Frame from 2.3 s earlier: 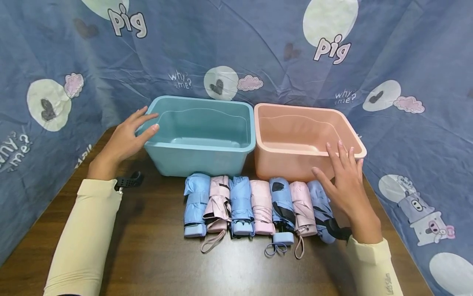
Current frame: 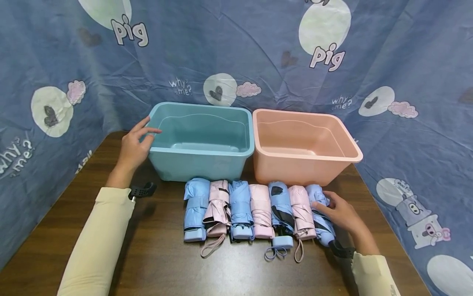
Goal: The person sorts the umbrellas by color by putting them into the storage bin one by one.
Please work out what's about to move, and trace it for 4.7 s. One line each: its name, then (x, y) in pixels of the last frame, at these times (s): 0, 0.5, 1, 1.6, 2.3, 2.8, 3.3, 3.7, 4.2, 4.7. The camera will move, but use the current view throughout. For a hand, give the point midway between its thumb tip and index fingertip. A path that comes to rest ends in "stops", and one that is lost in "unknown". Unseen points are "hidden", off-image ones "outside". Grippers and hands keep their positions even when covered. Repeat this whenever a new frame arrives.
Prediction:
blue folded umbrella with black stripes: (321, 216) (321, 216) (322, 215) (330, 208) (313, 184) (286, 152) (261, 130) (248, 122) (240, 124) (238, 127)
right hand: (310, 197) (310, 198) (315, 198) (329, 189) (314, 162) (285, 132) (259, 111) (245, 104) (235, 108) (232, 113)

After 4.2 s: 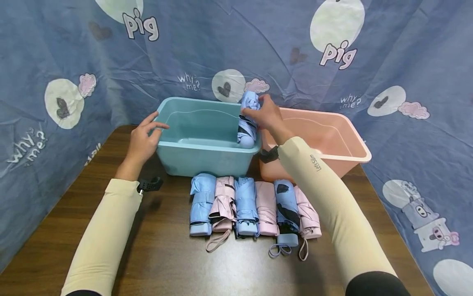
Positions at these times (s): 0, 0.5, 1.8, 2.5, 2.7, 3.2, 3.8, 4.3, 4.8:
blue folded umbrella with black stripes: (248, 121) (246, 124) (240, 143) stops
right hand: (244, 105) (241, 110) (251, 113) (250, 113) (252, 114) (261, 122) (277, 138) (287, 159) (296, 173)

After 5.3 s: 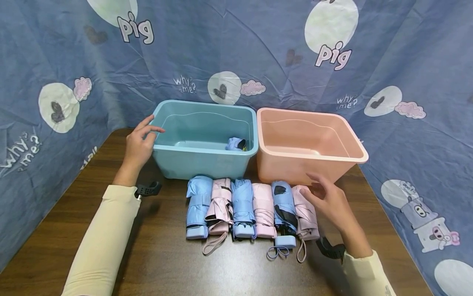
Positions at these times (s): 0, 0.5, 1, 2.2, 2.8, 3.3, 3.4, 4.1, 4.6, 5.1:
pink folded umbrella: (306, 212) (306, 212) (306, 212) (306, 211) (310, 208) (312, 205) (313, 203) (325, 156) (315, 123) (300, 123)
right hand: (296, 181) (297, 184) (296, 188) (295, 192) (301, 190) (305, 186) (306, 185) (323, 136) (312, 105) (298, 109)

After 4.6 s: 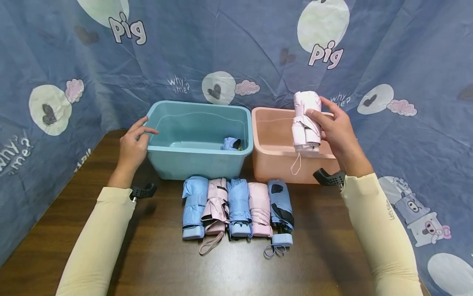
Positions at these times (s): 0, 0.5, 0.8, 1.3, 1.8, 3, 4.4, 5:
pink folded umbrella: (307, 122) (293, 123) (291, 129) (289, 134) (288, 138) (265, 143) stops
right hand: (305, 104) (292, 108) (288, 115) (282, 121) (279, 129) (282, 125) (290, 156) (280, 183)

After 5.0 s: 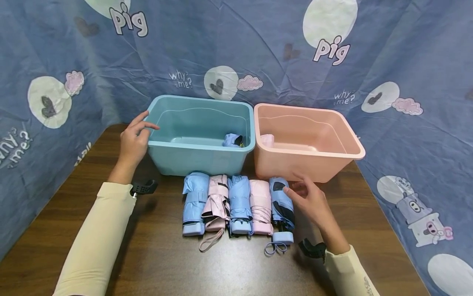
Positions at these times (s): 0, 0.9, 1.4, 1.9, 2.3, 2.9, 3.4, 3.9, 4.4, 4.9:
blue folded umbrella with black patch: (282, 207) (282, 207) (281, 207) (281, 207) (285, 205) (287, 203) (285, 185) (267, 139) (245, 121) (237, 118)
right hand: (282, 181) (276, 188) (272, 189) (273, 190) (277, 189) (279, 184) (278, 164) (261, 120) (242, 104) (234, 101)

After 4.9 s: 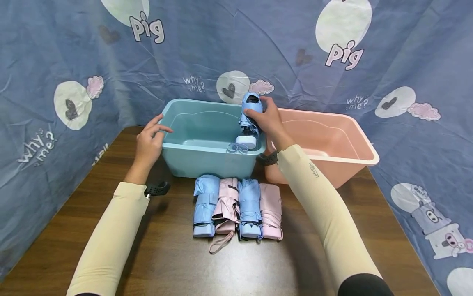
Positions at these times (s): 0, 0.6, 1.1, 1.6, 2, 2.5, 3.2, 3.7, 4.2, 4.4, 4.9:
blue folded umbrella with black patch: (250, 121) (248, 123) (241, 128) (239, 129) (201, 139) stops
right hand: (246, 104) (242, 106) (234, 114) (232, 114) (235, 112) (235, 112) (234, 112) (251, 129) (274, 156) (279, 167) (278, 184)

